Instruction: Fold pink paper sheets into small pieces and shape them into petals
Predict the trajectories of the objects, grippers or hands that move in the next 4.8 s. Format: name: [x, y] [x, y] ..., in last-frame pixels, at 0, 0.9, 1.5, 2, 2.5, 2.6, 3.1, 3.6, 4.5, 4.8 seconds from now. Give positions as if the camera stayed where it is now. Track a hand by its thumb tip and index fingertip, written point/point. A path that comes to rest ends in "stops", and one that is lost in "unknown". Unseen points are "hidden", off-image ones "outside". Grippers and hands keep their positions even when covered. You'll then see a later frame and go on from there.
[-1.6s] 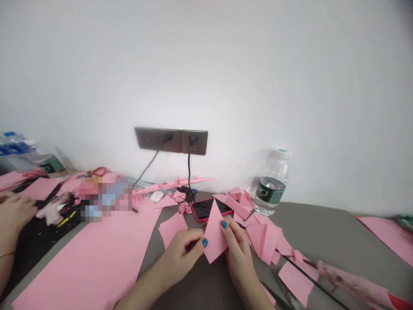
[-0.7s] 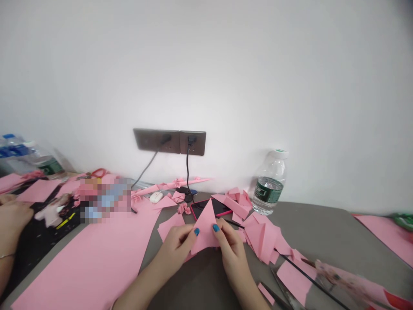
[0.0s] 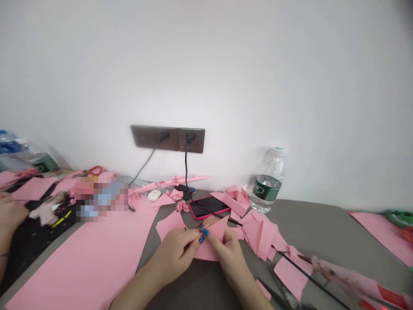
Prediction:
pink paper folded into a small triangle: [210, 242] [212, 243] [205, 224] [209, 231] [205, 227] [203, 227] [203, 231] [203, 241] [202, 222] [198, 228]
left hand: [200, 237]/[192, 251] [203, 239]/[188, 251] [197, 226]/[198, 226] [195, 229]/[196, 231] [192, 225]/[195, 222] [191, 225]/[195, 226] [196, 228]/[198, 229] [198, 234]/[199, 241] [192, 221]/[192, 223] [188, 221]/[192, 221]
right hand: [202, 230]/[201, 229] [218, 218]/[218, 224] [206, 224]/[206, 229] [214, 225]/[210, 225] [210, 221]/[209, 214] [209, 221]/[208, 223] [208, 223]/[208, 231] [203, 230]/[203, 233] [209, 222]/[212, 230] [203, 229]/[204, 235]

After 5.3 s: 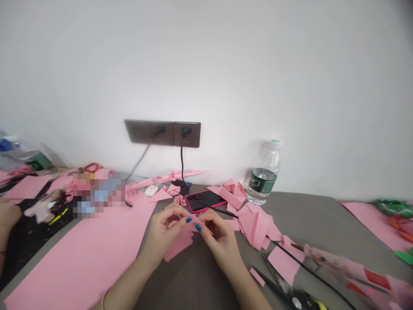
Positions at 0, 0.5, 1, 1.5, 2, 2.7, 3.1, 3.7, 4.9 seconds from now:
pink paper folded into a small triangle: [194, 224] [199, 234] [201, 228] [195, 220] [161, 196] stops
pink paper square: [179, 241] [179, 241] [179, 241] [179, 241] [179, 241] [174, 241] [177, 239] [183, 233] [191, 213]
stack of pink paper squares: [179, 244] [179, 244] [179, 244] [179, 244] [179, 244] [174, 245] [178, 243] [184, 244] [188, 246]
left hand: [189, 217]/[190, 219] [195, 223]/[196, 225] [192, 221]/[192, 227] [179, 210]/[181, 214] [150, 194]/[152, 184] [174, 218]/[172, 220] [174, 209]/[174, 215] [173, 205]/[178, 214] [181, 212]/[185, 209]
right hand: [199, 223]/[196, 225] [205, 219]/[204, 225] [208, 216]/[207, 222] [215, 212]/[211, 220] [219, 212]/[213, 220] [218, 212]/[212, 221] [209, 214]/[206, 215] [195, 222]/[198, 231] [211, 211]/[212, 216]

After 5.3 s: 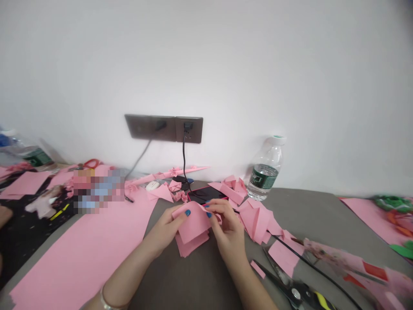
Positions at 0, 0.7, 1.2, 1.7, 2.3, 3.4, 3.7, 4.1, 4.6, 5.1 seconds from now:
pink paper square: [194, 220] [199, 217] [206, 211] [206, 213] [207, 214] [217, 204] [218, 205] [220, 205] [214, 205] [215, 206]
left hand: [191, 210]/[195, 208] [191, 215]/[194, 213] [183, 217]/[201, 208] [184, 218]/[197, 205] [192, 210]/[198, 223] [202, 218]/[211, 233] [205, 221]/[209, 238] [201, 216]/[206, 235] [202, 217]/[202, 236] [203, 219]/[199, 236]
right hand: [212, 213]/[206, 212] [210, 208]/[208, 209] [223, 201]/[222, 191] [209, 209]/[219, 188] [209, 209]/[221, 187] [208, 209]/[204, 208] [210, 208]/[206, 208] [216, 204]/[214, 206] [209, 208]/[207, 212] [205, 208]/[208, 216]

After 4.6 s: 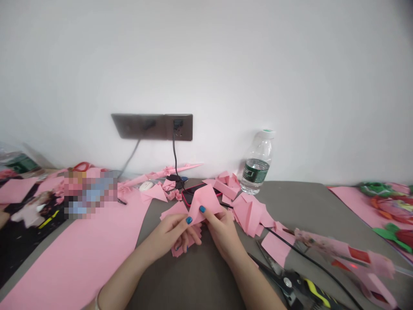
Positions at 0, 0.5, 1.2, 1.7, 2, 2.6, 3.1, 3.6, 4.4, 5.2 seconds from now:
left hand: [195, 216]/[196, 235] [196, 218]/[194, 234] [193, 215]/[198, 239] [190, 213]/[201, 233] [191, 215]/[197, 235] [193, 217]/[198, 239] [194, 217]/[191, 242] [196, 224]/[192, 249] [193, 221]/[202, 233] [194, 217]/[198, 235]
right hand: [202, 206]/[201, 210] [198, 206]/[202, 214] [201, 205]/[201, 202] [200, 207]/[201, 198] [200, 206]/[201, 205] [197, 206]/[198, 223] [199, 205]/[199, 219] [203, 206]/[200, 216] [206, 205]/[204, 214] [202, 205]/[201, 223]

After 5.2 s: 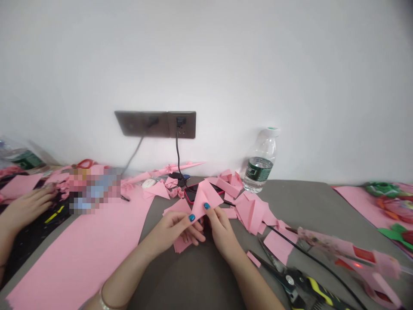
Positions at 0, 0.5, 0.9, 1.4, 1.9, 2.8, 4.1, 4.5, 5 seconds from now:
left hand: [197, 214]/[201, 231] [199, 216]/[196, 234] [199, 215]/[195, 234] [199, 218]/[195, 236] [198, 213]/[197, 229] [198, 212]/[198, 227] [198, 219]/[191, 243] [202, 221]/[196, 240] [199, 217]/[195, 241]
right hand: [205, 203]/[204, 220] [203, 203]/[204, 223] [203, 204]/[204, 224] [204, 205]/[204, 224] [197, 209]/[194, 215] [201, 206]/[200, 214] [208, 202]/[206, 210] [204, 204]/[202, 215] [207, 203]/[203, 211]

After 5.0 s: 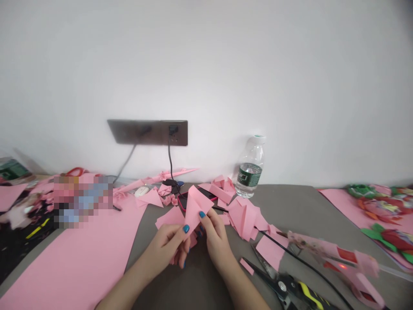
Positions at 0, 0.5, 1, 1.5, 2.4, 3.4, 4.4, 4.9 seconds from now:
pink paper square: [196, 207] [188, 215] [183, 220] [181, 225] [185, 216] [199, 204] [190, 211] [190, 207]
left hand: [192, 225]/[188, 251] [187, 218]/[181, 246] [177, 212]/[172, 233] [168, 207]/[164, 227] [182, 217]/[176, 240] [190, 227]/[179, 247] [188, 221]/[179, 243] [190, 224]/[179, 243]
right hand: [199, 211]/[196, 219] [191, 217]/[180, 219] [187, 223]/[175, 223] [186, 225]/[173, 222] [191, 218]/[180, 215] [203, 208]/[204, 221] [194, 214]/[186, 213] [194, 213]/[192, 221]

